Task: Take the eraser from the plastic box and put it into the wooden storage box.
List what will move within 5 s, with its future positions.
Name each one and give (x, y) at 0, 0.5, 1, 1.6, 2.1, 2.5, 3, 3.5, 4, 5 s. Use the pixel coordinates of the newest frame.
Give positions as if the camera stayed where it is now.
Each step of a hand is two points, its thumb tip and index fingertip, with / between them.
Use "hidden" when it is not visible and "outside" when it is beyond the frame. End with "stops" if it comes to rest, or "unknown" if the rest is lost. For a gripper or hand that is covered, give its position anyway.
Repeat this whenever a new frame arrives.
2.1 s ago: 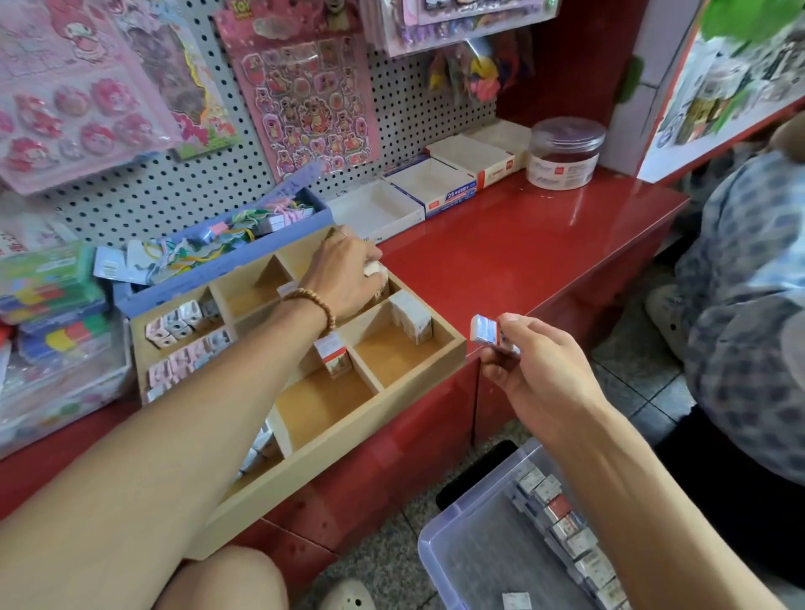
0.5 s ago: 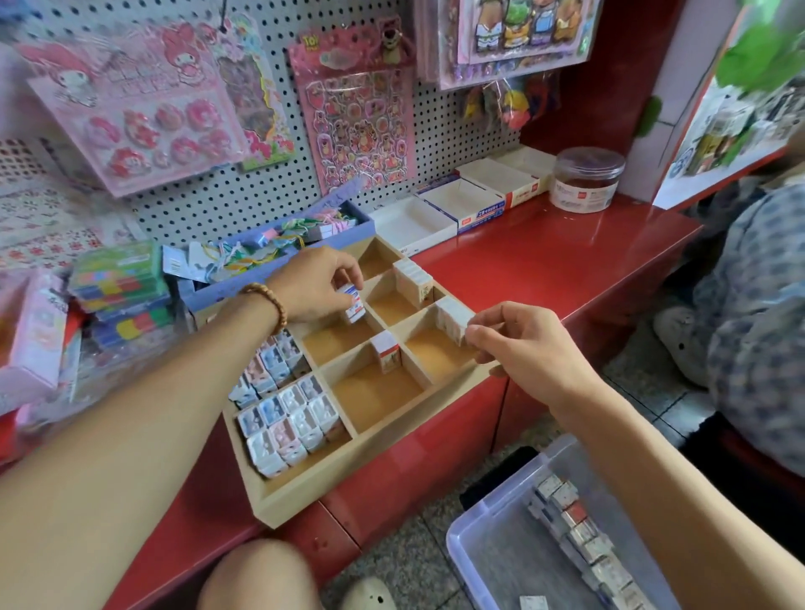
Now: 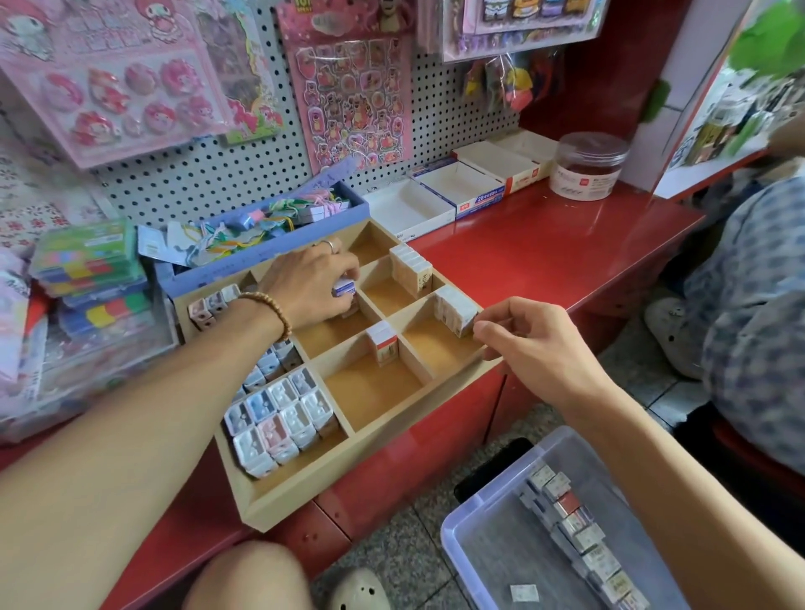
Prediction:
handful of white, blue and beige erasers: hidden hidden hidden (581, 525) (581, 525) (571, 520) (566, 522) (592, 534) (652, 540) (545, 367)
blue and white eraser: hidden hidden hidden hidden hidden hidden hidden (603, 516) (665, 515) (445, 297)
left hand: (351, 290)/(354, 275) (457, 356)/(447, 346) (589, 589)/(579, 573) outside outside outside outside outside/(569, 603) (637, 560)/(614, 498) (406, 302)/(408, 297)
right hand: (477, 322)/(471, 330) (537, 333)/(531, 340) (633, 470)/(630, 477) (580, 545)/(596, 555) (565, 507)/(594, 549) (554, 495)/(567, 532) (559, 503)/(563, 531) (576, 516)/(582, 523) (629, 530)/(607, 513) (525, 357)/(501, 345)

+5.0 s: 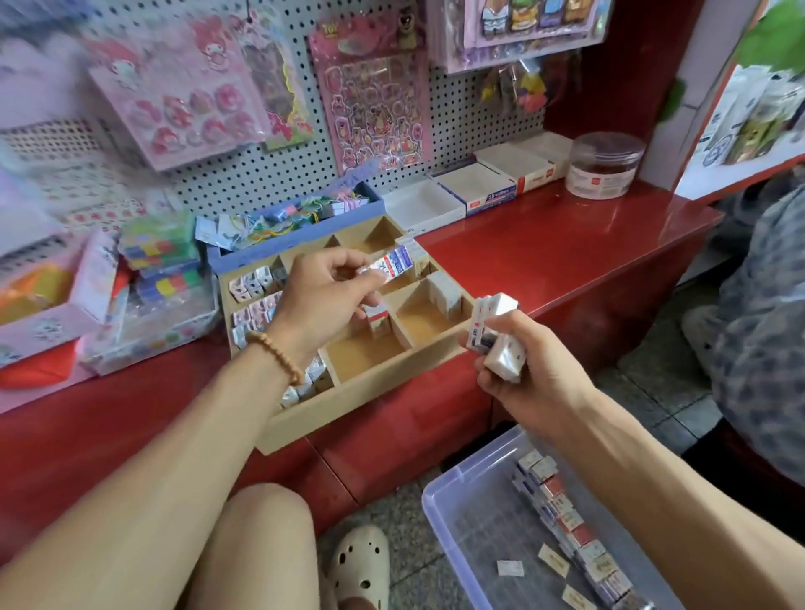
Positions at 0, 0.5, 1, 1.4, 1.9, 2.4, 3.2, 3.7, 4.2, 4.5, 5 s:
handful of white, blue and beige erasers: (497, 336) (487, 315) (481, 311) (475, 331) (500, 319) (493, 322) (498, 331) (506, 330) (538, 324) (550, 334) (535, 334)
blue and white eraser: (391, 264) (355, 276) (356, 273) (356, 271) hidden hidden hidden hidden hidden hidden hidden
small stack of blue and white erasers: (485, 322) (472, 296) (462, 294) (455, 312) (459, 298) (350, 274) (357, 279) (354, 273) (373, 273) stops
white eraser: hidden hidden hidden hidden hidden (465, 301) (470, 310) (476, 309) (464, 284) (453, 296) (454, 299)
beige eraser: hidden hidden hidden hidden (502, 292) (501, 298) (504, 308) (512, 306) (533, 294) (538, 304) (517, 307)
white eraser: hidden hidden hidden hidden (498, 341) (493, 346) (499, 354) (505, 354) (536, 338) (549, 341) (535, 345)
left hand: (380, 275)/(382, 270) (355, 273)/(354, 264) (372, 255)/(359, 232) (469, 297)/(474, 296) (459, 299)/(464, 290) (355, 272)/(351, 251) (352, 282)/(357, 272) (361, 266)/(358, 255) (458, 285)/(467, 263) (459, 297)/(465, 284) (464, 286)/(461, 287)
right hand: (479, 326)/(466, 318) (470, 302)/(454, 295) (467, 304)/(442, 295) (454, 324)/(441, 317) (463, 306)/(462, 294) (464, 314)/(467, 302) (470, 324)/(471, 312) (475, 321)/(478, 311) (508, 311)/(517, 302) (526, 318)/(526, 315) (507, 318)/(512, 311)

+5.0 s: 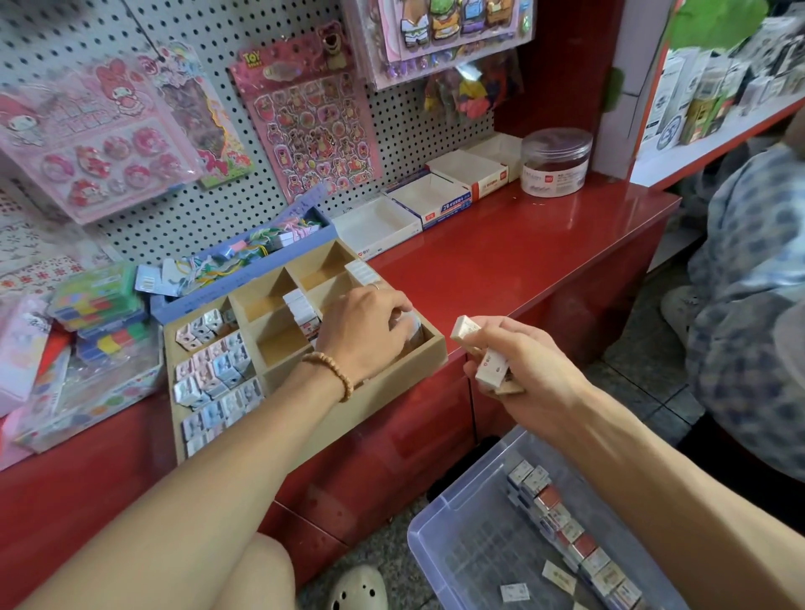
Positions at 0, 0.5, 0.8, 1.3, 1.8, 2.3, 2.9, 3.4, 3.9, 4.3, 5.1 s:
handful of white, blue and beige erasers: (488, 358) (482, 355) (485, 350) (486, 350) (477, 358) (486, 370) (477, 348) (469, 331) hidden hidden hidden
white eraser: (410, 323) (400, 316) (394, 312) (394, 312) hidden hidden hidden hidden hidden hidden hidden
beige eraser: (467, 331) (429, 320) (368, 282) (375, 284) hidden hidden hidden hidden hidden hidden hidden
white eraser: (492, 369) (477, 344) (478, 337) (474, 337) (459, 335) (384, 301) (413, 327) (403, 317) (392, 307) (392, 307) hidden
beige eraser: hidden (490, 368) (489, 364) (493, 360) (483, 365) (481, 373) (465, 342) (442, 328) (367, 279) (383, 285) hidden
white eraser with red mark: hidden hidden hidden hidden hidden hidden (487, 352) (480, 333) (479, 328) (471, 326) (392, 326)
left hand: (414, 310)/(413, 311) (414, 304)/(422, 303) (363, 270)/(364, 268) (376, 292)/(373, 284) (434, 308)/(429, 315) (379, 293)/(389, 283) (420, 330)/(417, 320) (447, 324)/(443, 319) (365, 277)/(365, 263) (380, 273)/(382, 278) (376, 314)/(377, 313)
right hand: (458, 344)/(461, 336) (464, 301)/(456, 324) (464, 303)/(461, 323) (470, 308)/(458, 323) (462, 312)/(454, 323) (495, 366)/(461, 333) (469, 348)/(462, 330) (462, 323)/(458, 318) (466, 335)/(465, 321) (467, 331)/(463, 323) (388, 343)/(401, 332)

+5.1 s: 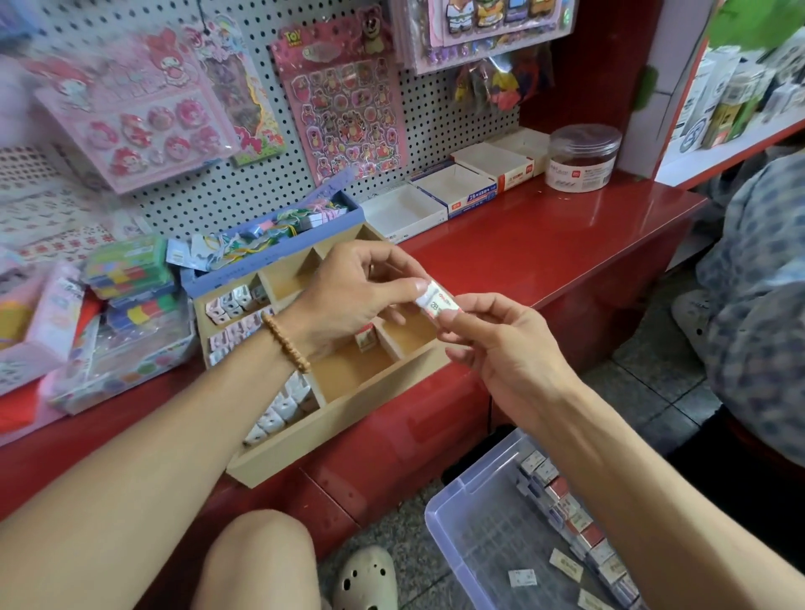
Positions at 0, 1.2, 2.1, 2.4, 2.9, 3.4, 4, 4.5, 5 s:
white eraser with red mark: (436, 302) (366, 330) (368, 337) stops
left hand: (423, 289)/(424, 287) (379, 333)/(378, 325) (572, 601)/(565, 584) outside (519, 550)/(505, 542) stops
right hand: (435, 317)/(447, 308) (517, 367)/(510, 368) (631, 484)/(628, 487) (644, 525)/(638, 526) (547, 475)/(560, 498) (539, 464)/(552, 508) (532, 460)/(532, 477) (527, 459)/(535, 480) (538, 475)/(541, 477)

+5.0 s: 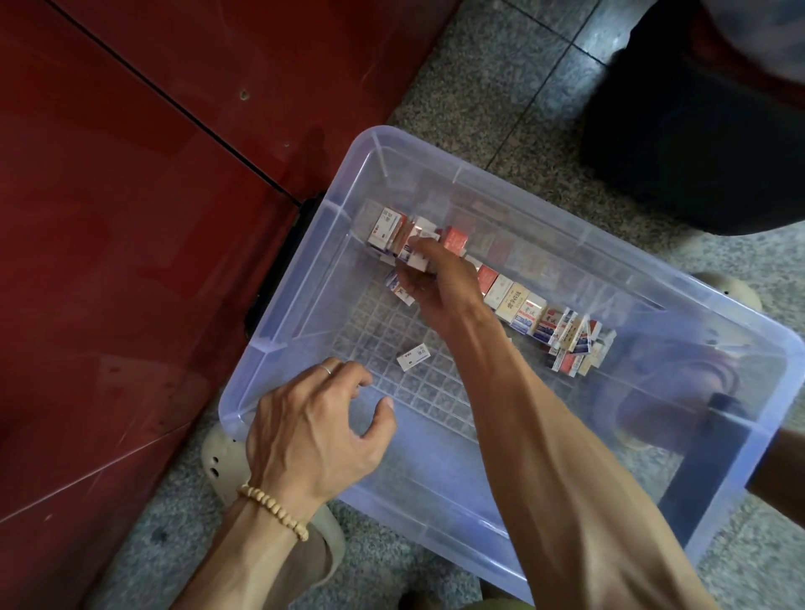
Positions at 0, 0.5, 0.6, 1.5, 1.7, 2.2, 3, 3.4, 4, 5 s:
handful of red and white erasers: (435, 243) (430, 253) (433, 270) hidden hidden hidden hidden hidden hidden hidden
right hand: (403, 248)/(408, 248) (404, 265)/(406, 253) (407, 288)/(408, 272) unknown

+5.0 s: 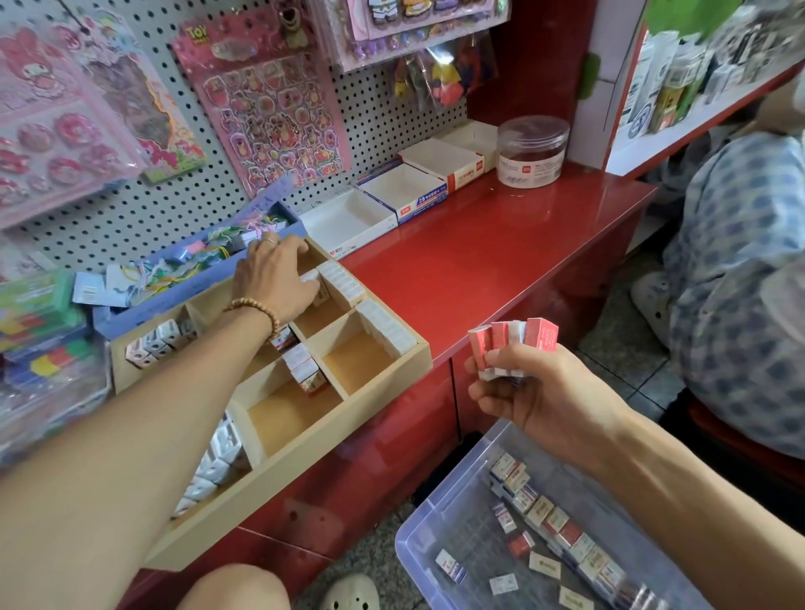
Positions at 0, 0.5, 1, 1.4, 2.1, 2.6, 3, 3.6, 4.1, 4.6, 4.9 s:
handful of red and white erasers: (513, 346) (479, 387) (482, 391) (477, 389) (479, 404) (455, 405) (449, 392) (478, 378) (465, 384) (467, 376) (465, 372)
red eraser: (481, 350) (450, 390) (421, 400) (400, 404) (311, 376) (315, 384) stops
white eraser: hidden hidden hidden hidden (457, 400) (436, 403) (420, 399) (348, 325) (358, 330) (355, 332) (353, 334)
blue and white eraser: hidden hidden (477, 370) (473, 367) (476, 373) (456, 375) (444, 373) (459, 363) (444, 371) (430, 370) (315, 328)
left hand: (312, 277)/(302, 248) (464, 389)/(469, 363) (426, 410)/(435, 383) (402, 404)/(405, 386) (328, 390)/(320, 368) (323, 383)/(309, 373) (417, 399)/(421, 372) (348, 325)/(346, 313) (360, 318)/(349, 314) (430, 371)/(432, 359) (305, 330)/(302, 314)
right hand: (479, 359)/(472, 356) (430, 422)/(434, 419) (424, 423)/(424, 415) (417, 419)/(417, 415) (474, 390)/(445, 392) (431, 412)/(418, 410) (406, 413)/(405, 393) (452, 364)/(447, 390) (441, 376)/(433, 374) (440, 357)/(429, 366) (447, 348)/(433, 359)

